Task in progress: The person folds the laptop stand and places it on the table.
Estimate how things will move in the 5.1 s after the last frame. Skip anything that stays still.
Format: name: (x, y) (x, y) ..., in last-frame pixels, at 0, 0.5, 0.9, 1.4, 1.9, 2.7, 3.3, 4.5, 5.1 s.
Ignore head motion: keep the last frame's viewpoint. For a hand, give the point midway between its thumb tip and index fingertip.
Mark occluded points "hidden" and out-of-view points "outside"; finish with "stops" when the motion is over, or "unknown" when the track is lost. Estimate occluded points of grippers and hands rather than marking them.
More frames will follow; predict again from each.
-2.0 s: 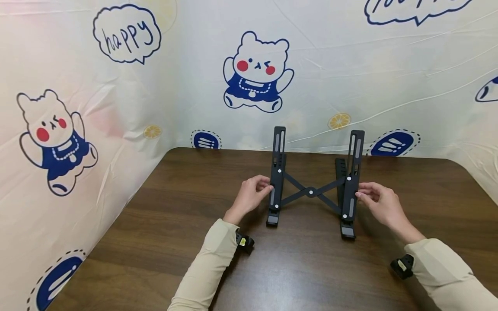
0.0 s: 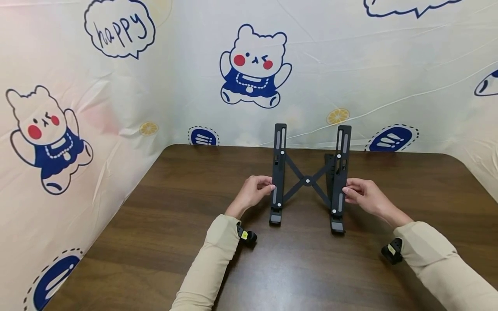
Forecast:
left hand: (267, 187) (269, 187) (271, 187) (274, 189) (278, 190) (282, 192) (284, 193) (288, 195) (286, 190)
right hand: (337, 189) (333, 190) (330, 190) (326, 191) (322, 190) (317, 191) (314, 192) (307, 192) (310, 188)

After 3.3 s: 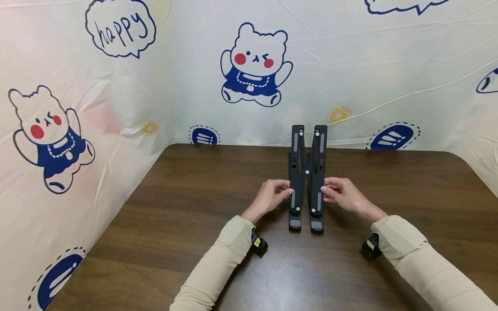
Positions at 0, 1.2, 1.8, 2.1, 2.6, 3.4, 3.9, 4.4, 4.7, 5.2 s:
left hand: (285, 192) (289, 194) (287, 188) (282, 182) (305, 211) (306, 233) (305, 234) (305, 233) (304, 234) (298, 234)
right hand: (315, 191) (308, 190) (311, 187) (320, 162) (317, 122) (302, 124) (299, 128) (300, 127) (303, 128) (315, 128)

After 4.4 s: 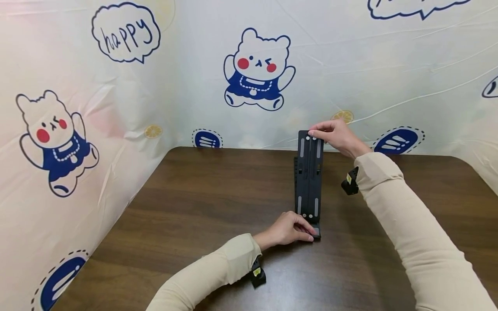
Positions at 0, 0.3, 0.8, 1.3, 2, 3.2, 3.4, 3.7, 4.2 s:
black folding laptop stand: (309, 181) (311, 182) (316, 183) (319, 184) (322, 186) stops
left hand: (307, 238) (306, 238) (300, 238) (293, 236) (282, 232) (278, 225) stops
right hand: (303, 131) (306, 132) (318, 132) (329, 136) (338, 141) (340, 138) (339, 140) (338, 141) (336, 144)

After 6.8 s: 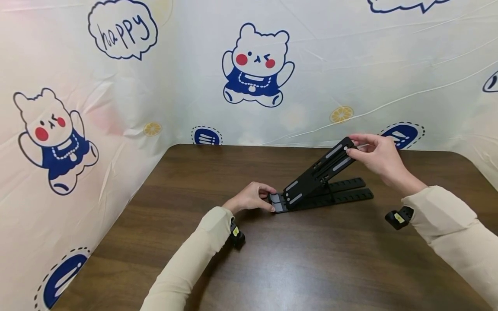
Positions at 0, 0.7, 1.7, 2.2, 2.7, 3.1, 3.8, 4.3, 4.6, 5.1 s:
left hand: (268, 202) (266, 195) (267, 192) (266, 192) (265, 192) (266, 192) (265, 191) (266, 191) (265, 189) (264, 186)
right hand: (341, 144) (343, 145) (343, 144) (358, 158) (357, 186) (354, 194) (354, 197) (354, 196) (354, 197) (355, 202)

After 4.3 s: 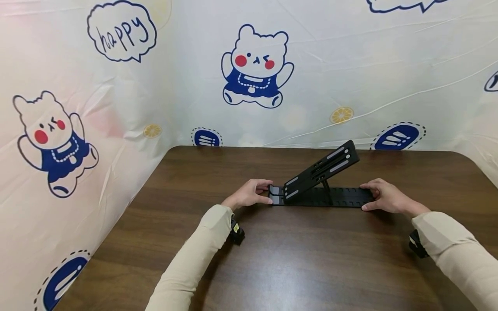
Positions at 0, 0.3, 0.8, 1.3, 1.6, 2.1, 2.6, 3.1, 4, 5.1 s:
black folding laptop stand: (320, 180) (319, 179) (318, 180) (317, 181) (316, 182) (316, 184) (315, 186) (314, 188) (313, 193) (310, 194)
left hand: (266, 192) (265, 191) (264, 187) (264, 183) (265, 181) (268, 178) (271, 175) (273, 172) (278, 168) (278, 169)
right hand: (354, 197) (354, 198) (355, 203) (357, 212) (358, 218) (356, 229) (353, 237) (347, 241) (337, 250) (333, 250)

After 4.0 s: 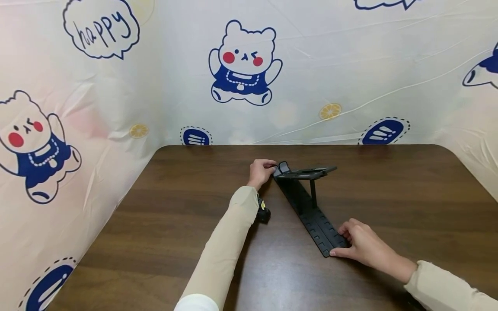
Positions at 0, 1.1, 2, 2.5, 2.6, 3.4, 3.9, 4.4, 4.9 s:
left hand: (269, 166) (269, 166) (274, 164) (276, 164) (276, 163) (274, 163) (277, 178) (283, 188) (282, 185)
right hand: (328, 245) (324, 245) (313, 247) (311, 247) (311, 246) (313, 227) (307, 194) (304, 196) (303, 194)

